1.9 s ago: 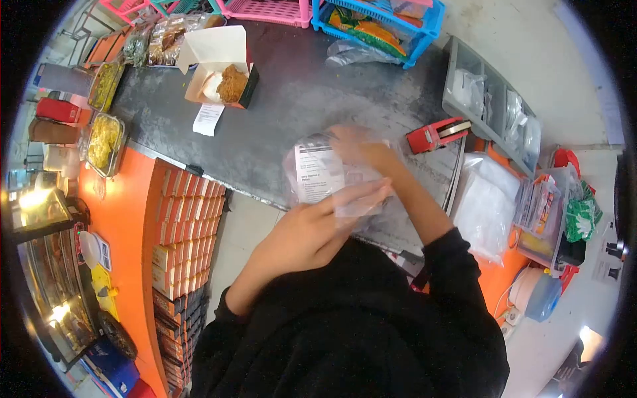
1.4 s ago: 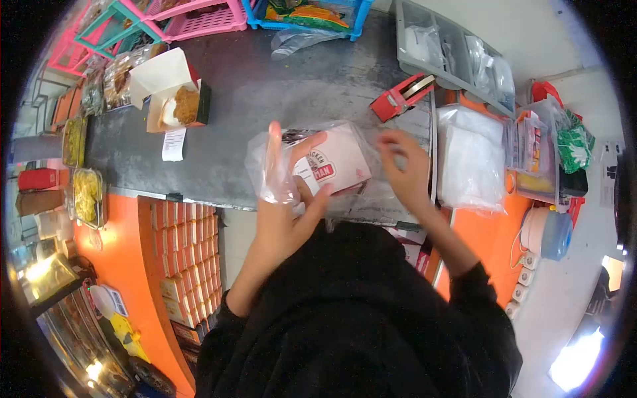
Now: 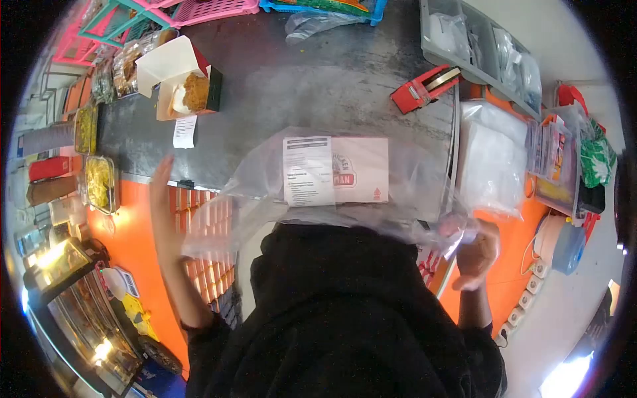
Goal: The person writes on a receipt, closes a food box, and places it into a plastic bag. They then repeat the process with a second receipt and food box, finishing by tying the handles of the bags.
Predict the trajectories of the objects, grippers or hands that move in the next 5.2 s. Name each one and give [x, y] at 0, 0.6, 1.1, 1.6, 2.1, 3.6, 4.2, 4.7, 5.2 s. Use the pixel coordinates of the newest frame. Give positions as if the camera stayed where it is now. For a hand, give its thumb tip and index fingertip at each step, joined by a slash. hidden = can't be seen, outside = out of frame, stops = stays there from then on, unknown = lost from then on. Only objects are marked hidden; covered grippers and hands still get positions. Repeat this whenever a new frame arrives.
pale pink food box with receipt: [336, 171] [336, 171] [315, 159] [276, 149] [281, 146] [321, 134] stops
clear plastic carrier bag: [333, 187] [337, 164] [314, 189] [261, 150] [290, 141] [333, 163] [316, 124] [292, 130] [295, 136]
left hand: [227, 223]/[195, 191] [312, 183]/[316, 161] [318, 212]/[341, 163] [269, 134]/[271, 135] [264, 129]/[267, 118] [317, 161]/[319, 144] [313, 151]/[303, 139] [313, 142]/[310, 135] [311, 141]/[307, 133]
right hand: [451, 305]/[463, 223] [328, 199]/[328, 176] [303, 230]/[286, 221] [315, 122]/[336, 77] [310, 134]/[278, 99] [461, 32]/[464, 35] [319, 163]/[323, 159] [328, 150]/[331, 145] [319, 151]/[322, 155]

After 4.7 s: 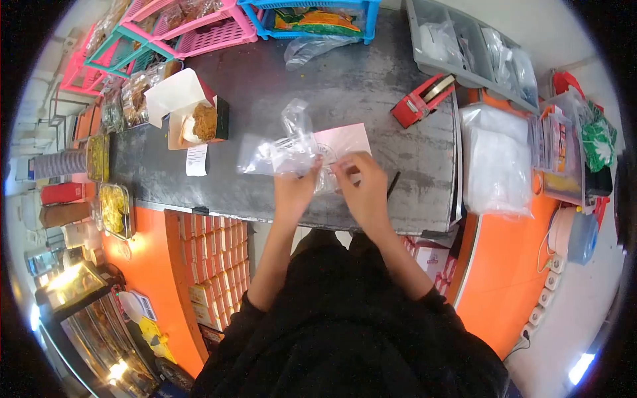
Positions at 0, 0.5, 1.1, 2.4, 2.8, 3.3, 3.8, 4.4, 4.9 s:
clear plastic carrier bag: [299, 154] [302, 159] [316, 177] hidden hidden hidden hidden hidden hidden
red fried chicken box: [194, 117] [194, 117] [194, 117] [194, 117] [194, 117] [194, 117] [194, 117] [246, 111] [308, 116]
white paper receipt: [196, 160] [196, 160] [196, 160] [196, 160] [196, 160] [196, 160] [196, 160] [238, 160] [291, 163]
black pen: [392, 185] [392, 185] [392, 185] [392, 185] [392, 185] [392, 185] [392, 185] [330, 147] [264, 147]
left hand: [319, 164]/[315, 158] [317, 163]/[313, 156] [312, 184]/[317, 164] unknown

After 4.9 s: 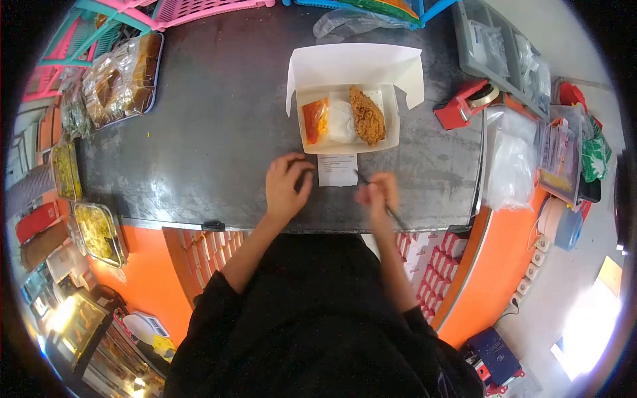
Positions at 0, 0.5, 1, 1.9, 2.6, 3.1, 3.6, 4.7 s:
white paper receipt: [337, 170] [334, 169] [336, 169] [338, 168] [338, 168] [338, 168] [338, 168] [352, 171]
black pen: [380, 199] [354, 186] [355, 191] [445, 202] stops
left hand: [309, 176]/[310, 157] [319, 183]/[316, 155] [317, 182]/[315, 156] [312, 104]/[296, 71] [306, 144]/[303, 115] [310, 158]/[317, 127] [349, 158]/[355, 147] [354, 156]/[374, 141]
right hand: [371, 184]/[371, 185] [334, 160]/[336, 172] [338, 165]/[339, 178] [409, 86]/[422, 70] [396, 141]/[404, 117] [382, 164]/[380, 137] [472, 125]/[479, 123] [372, 160]/[401, 145]

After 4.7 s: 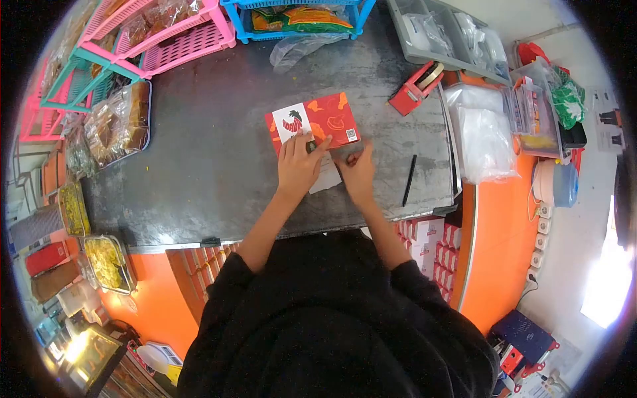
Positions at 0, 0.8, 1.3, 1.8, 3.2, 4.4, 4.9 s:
red fried chicken box: [313, 125] [315, 129] [320, 96] stops
white paper receipt: [324, 174] [295, 135] [293, 139] [292, 139] [290, 137] [306, 99] [306, 99]
left hand: [316, 155]/[328, 137] [298, 132]/[280, 116] [302, 149]/[283, 138] [300, 147]/[278, 132] [327, 156]/[321, 145] [425, 135]/[424, 115] [495, 160]/[498, 147]
right hand: [336, 157]/[360, 140] [419, 88]/[417, 87] [396, 111]/[394, 113] [277, 114]/[282, 106] [378, 133]/[376, 134] [495, 156]/[497, 151] [500, 158]/[499, 152]

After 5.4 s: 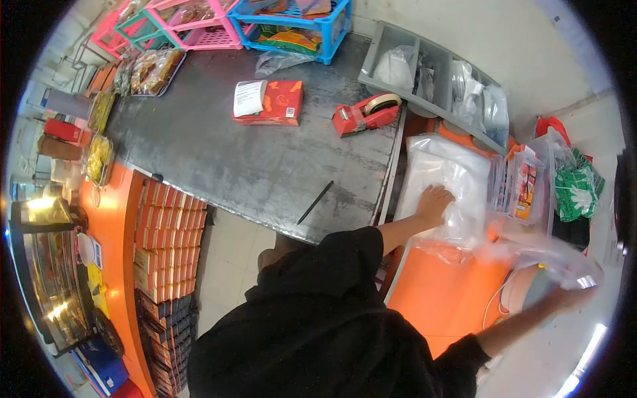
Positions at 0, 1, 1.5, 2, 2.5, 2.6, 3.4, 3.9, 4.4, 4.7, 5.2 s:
clear plastic carrier bag: [542, 254] [180, 192] [193, 182] [165, 200] [170, 178] [200, 176] [253, 177] [269, 180] stops
small clear plastic packet: hidden hidden hidden hidden hidden hidden hidden hidden [467, 95] [463, 110] [437, 96]
left hand: [442, 221]/[454, 199] [110, 229]/[130, 179] [190, 199]/[193, 192] [112, 224]/[100, 218] [134, 213]/[136, 206] [157, 217]/[162, 209] [197, 182]/[195, 174] [239, 200]/[241, 162] [260, 182]/[256, 162] [248, 175]/[252, 171] [229, 190]/[218, 178]
right hand: [582, 267]/[597, 269] [230, 143]/[231, 146] [206, 182]/[209, 168] [220, 154]/[222, 140] [187, 146]/[182, 130] [223, 133]/[220, 122] [264, 181]/[268, 171] [288, 188]/[292, 185] [444, 66]/[448, 68] [463, 120]/[468, 125] [427, 106]/[427, 95]

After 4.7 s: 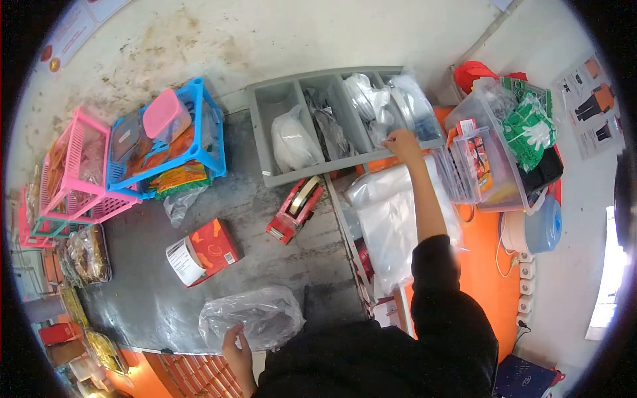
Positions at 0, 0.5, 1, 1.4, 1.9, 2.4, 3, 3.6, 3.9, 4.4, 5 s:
red fried chicken box: [202, 253] [202, 253] [201, 256] [189, 281] [237, 331] [234, 331] [234, 332] [240, 332] [240, 332] [230, 343] [241, 344]
white paper receipt: [184, 261] [184, 261] [184, 264] [174, 289] [224, 337] [223, 335] [222, 334] [227, 334] [227, 334] hidden hidden
clear plastic carrier bag: [252, 318] [251, 318] [239, 341] [235, 340] [232, 341] [197, 389] [232, 350] [246, 320] [245, 322] [240, 348] [220, 340]
small clear plastic packet: [381, 131] [361, 208] [237, 329] [237, 329] hidden hidden hidden hidden hidden hidden hidden
left hand: [240, 333]/[240, 327] [234, 347]/[218, 342] [221, 359]/[197, 352] [221, 359]/[199, 348] [229, 363]/[202, 350] [173, 397]/[155, 389] [218, 360]/[193, 346] [231, 340]/[222, 332] [232, 341]/[225, 335] [239, 364]/[239, 357] [211, 351]/[201, 335]
right hand: [386, 142]/[393, 141] [358, 234]/[351, 219] [199, 293]/[169, 269] [198, 319]/[157, 306] [249, 353]/[213, 344] [246, 351]/[214, 343] [252, 360]/[233, 353] [269, 370]/[254, 356] [258, 336]/[241, 315] [235, 359]/[223, 345] [216, 365]/[209, 351]

